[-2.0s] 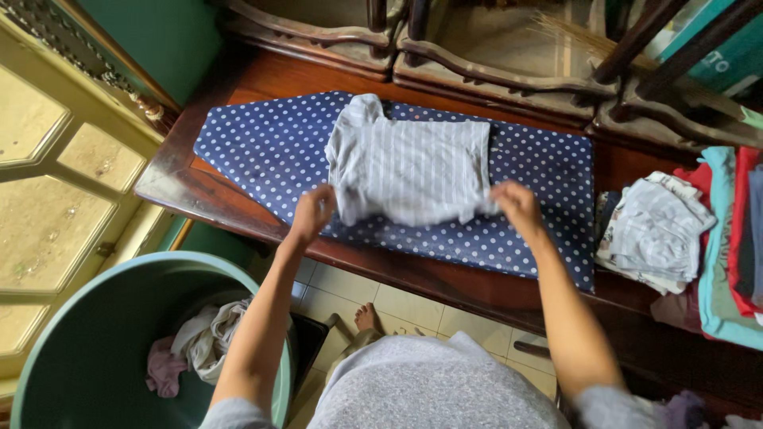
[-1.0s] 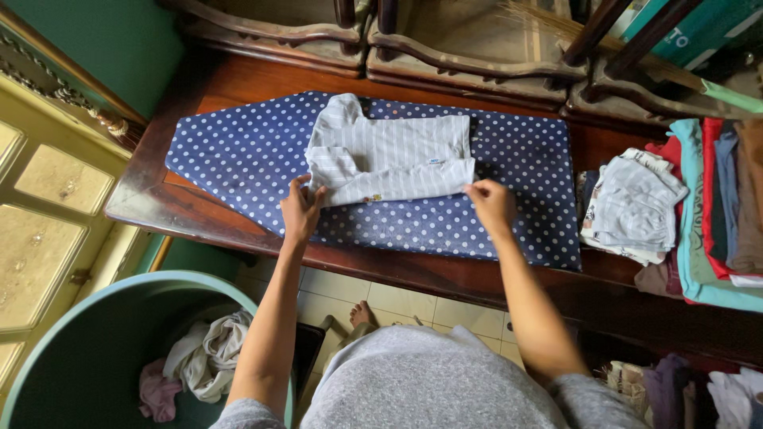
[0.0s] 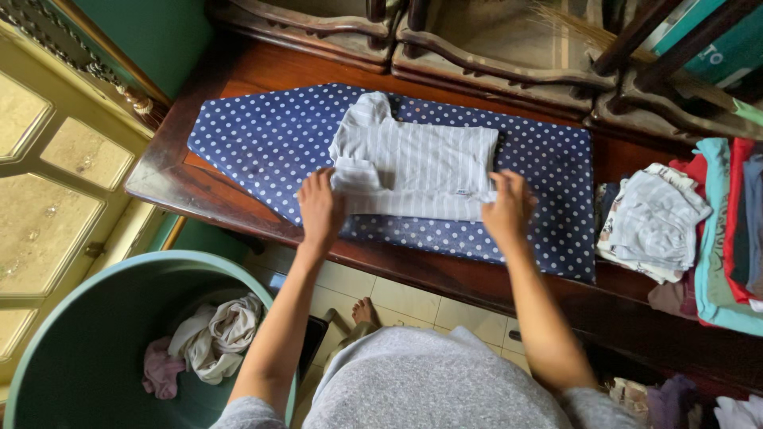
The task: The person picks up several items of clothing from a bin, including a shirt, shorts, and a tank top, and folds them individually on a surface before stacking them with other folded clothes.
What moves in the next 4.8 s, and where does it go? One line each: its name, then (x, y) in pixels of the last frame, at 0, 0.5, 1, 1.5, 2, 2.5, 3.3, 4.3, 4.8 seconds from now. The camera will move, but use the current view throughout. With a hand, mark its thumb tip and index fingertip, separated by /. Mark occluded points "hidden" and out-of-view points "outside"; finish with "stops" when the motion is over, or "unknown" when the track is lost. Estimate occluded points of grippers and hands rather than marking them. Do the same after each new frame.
grey striped baby shirt: (412, 164) (416, 169) (419, 179) (421, 188) (422, 186) (426, 191) (414, 190) (388, 168) (483, 216)
left hand: (340, 190)/(330, 169) (368, 172)/(357, 148) (367, 116)/(363, 115) (339, 180)/(342, 174) (349, 195)/(346, 172) (383, 173)/(370, 148) (409, 185)/(394, 154) (363, 173)/(350, 147) (478, 191)/(480, 196)
right hand: (485, 201)/(493, 175) (461, 184)/(476, 168) (476, 136)/(485, 120) (506, 182)/(496, 180) (372, 193)/(367, 186) (483, 148)/(493, 144) (480, 173)/(491, 180) (387, 172)/(388, 169) (529, 206)/(529, 196)

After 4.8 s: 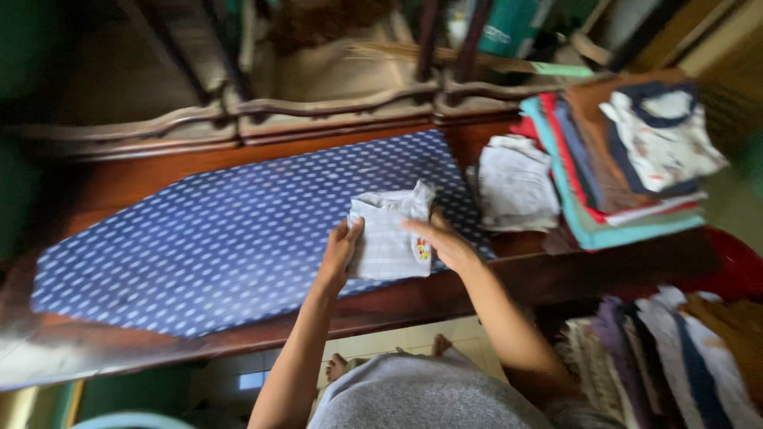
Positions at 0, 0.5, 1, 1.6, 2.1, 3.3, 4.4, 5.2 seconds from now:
grey striped baby shirt: (390, 235) (528, 173) (511, 172) (518, 176) stops
left hand: (362, 221)/(369, 223) (510, 179)/(487, 146) (504, 199)/(496, 164) (436, 247)/(428, 233) outside outside outside outside
right hand: (408, 217)/(409, 206) (557, 172)/(587, 136) (512, 188)/(520, 158) (473, 224)/(460, 220) (320, 393)/(309, 390) (227, 426)/(235, 414) outside (302, 376)/(309, 360)

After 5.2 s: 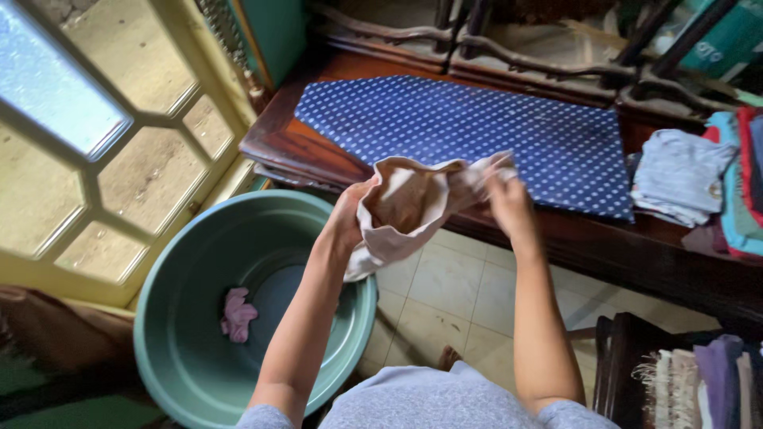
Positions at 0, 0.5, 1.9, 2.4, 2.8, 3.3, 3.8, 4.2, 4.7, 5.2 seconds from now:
pale pink dotted tank top: (408, 209) (479, 211) (547, 218) (492, 223) (468, 184) (468, 179) (460, 177) (459, 171) (495, 161) (472, 166)
left hand: (375, 176)/(391, 179) (476, 157)/(500, 157) (524, 223)/(501, 222) (467, 189)/(470, 187) (452, 160)/(467, 165) (413, 173)/(411, 167) (418, 138)/(415, 127) (424, 147)/(410, 104) (425, 126)/(426, 95) (416, 157)/(390, 137)
right hand: (481, 176)/(481, 178) (469, 211)/(466, 211) (615, 142)/(606, 143) (522, 191)/(520, 182) (490, 196)/(487, 190) (558, 148)/(550, 145) (535, 156)/(544, 149) (517, 165)/(510, 159) (611, 125)/(610, 122) (516, 161)/(522, 163)

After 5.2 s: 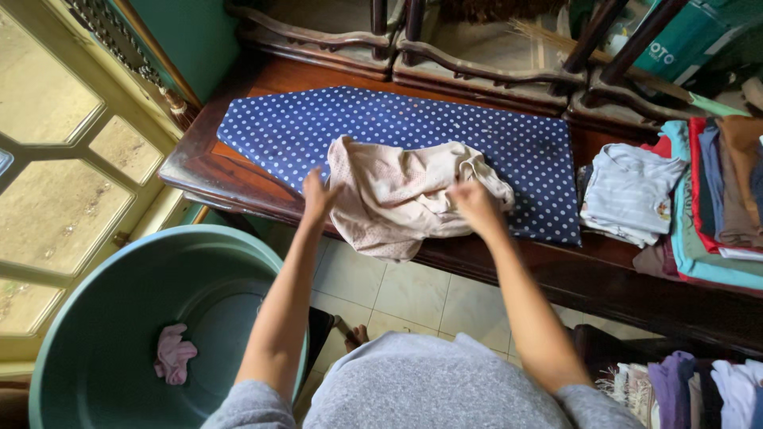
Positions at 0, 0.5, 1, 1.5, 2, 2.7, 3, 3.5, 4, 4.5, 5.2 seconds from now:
pale pink dotted tank top: (405, 193) (414, 190) (417, 214) (415, 180) (410, 149) (411, 137) (415, 145) (415, 156) (420, 139) (422, 129) (426, 183)
left hand: (346, 184)/(318, 163) (311, 176)/(322, 177) (332, 182)/(300, 153) (294, 146)/(270, 125) (343, 122)/(315, 110) (313, 178)/(314, 172) (297, 120)/(308, 120) (331, 152)/(331, 145) (317, 130)/(318, 130) (332, 107)/(308, 60) (329, 160)/(323, 152)
right hand: (447, 191)/(455, 190) (545, 158)/(514, 165) (525, 194)/(541, 161) (559, 138)/(553, 120) (500, 127)/(515, 121) (523, 153)/(518, 164) (536, 141)/(538, 147) (507, 148)/(515, 147) (533, 131)/(531, 138) (522, 111)/(572, 56) (571, 148)/(583, 134)

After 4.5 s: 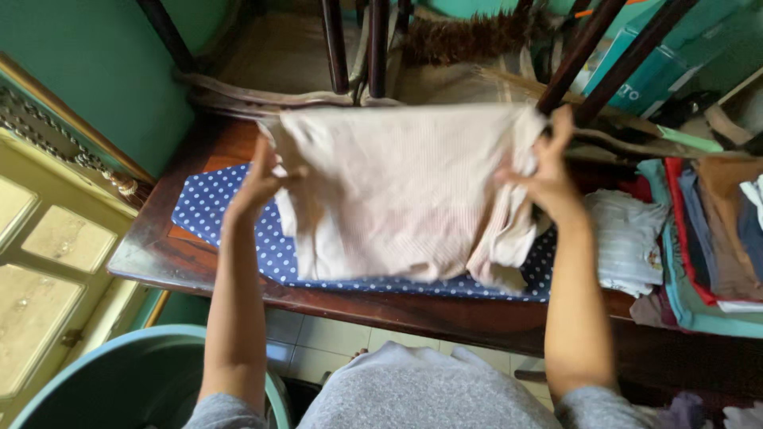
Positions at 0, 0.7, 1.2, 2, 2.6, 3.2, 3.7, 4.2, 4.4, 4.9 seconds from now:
pale pink dotted tank top: (403, 193) (412, 234) (405, 235) (409, 127) (397, 189) (404, 200) (399, 214) (405, 217) (411, 210) (401, 213)
left hand: (302, 173)/(270, 125) (306, 215)/(298, 206) (303, 258)/(278, 253) (233, 112)/(247, 98) (294, 217)/(280, 219) (268, 226)/(264, 216) (289, 243)/(279, 245) (296, 191)/(290, 196) (327, 205)/(327, 200) (339, 239)/(345, 225)
right hand: (509, 170)/(556, 112) (558, 189)/(569, 174) (506, 239)/(513, 240) (604, 115)/(593, 105) (504, 209)/(508, 196) (541, 209)/(533, 211) (477, 211)/(480, 207) (402, 179)/(402, 171) (342, 163)/(349, 143) (329, 181)/(332, 170)

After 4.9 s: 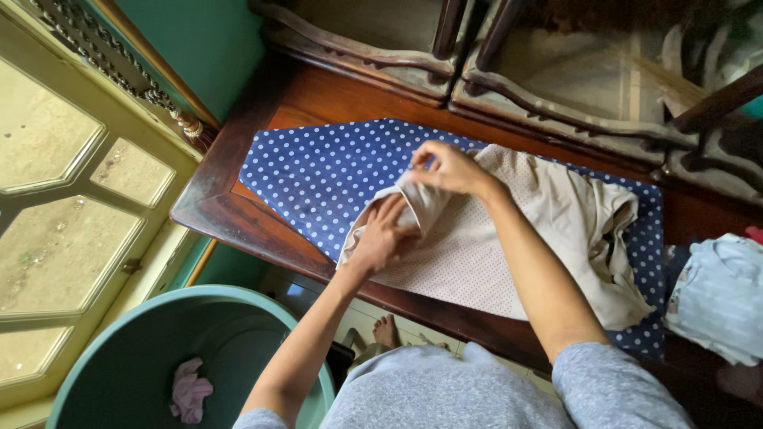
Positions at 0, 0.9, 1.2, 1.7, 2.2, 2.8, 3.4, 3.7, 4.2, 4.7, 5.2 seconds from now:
pale pink dotted tank top: (489, 238) (484, 225) (495, 223) (473, 218) (515, 222) (515, 227) (544, 210) (541, 222) (542, 260) (473, 248) (492, 232)
left hand: (409, 247)/(420, 233) (369, 210)/(345, 197) (384, 210)/(376, 189) (386, 219)/(381, 181) (458, 225)/(471, 219) (454, 172)/(453, 166) (432, 134)/(433, 128) (388, 135)/(385, 144) (359, 107)/(356, 119) (404, 179)/(396, 175) (398, 144)/(415, 151)
right hand: (416, 184)/(420, 169) (409, 139)/(417, 122) (411, 178)/(420, 178) (389, 155)/(381, 153) (579, 219)/(568, 217) (468, 249)/(476, 255) (693, 204)/(712, 183) (742, 206)/(747, 207) outside (579, 201)/(571, 197) (647, 172)/(641, 170)

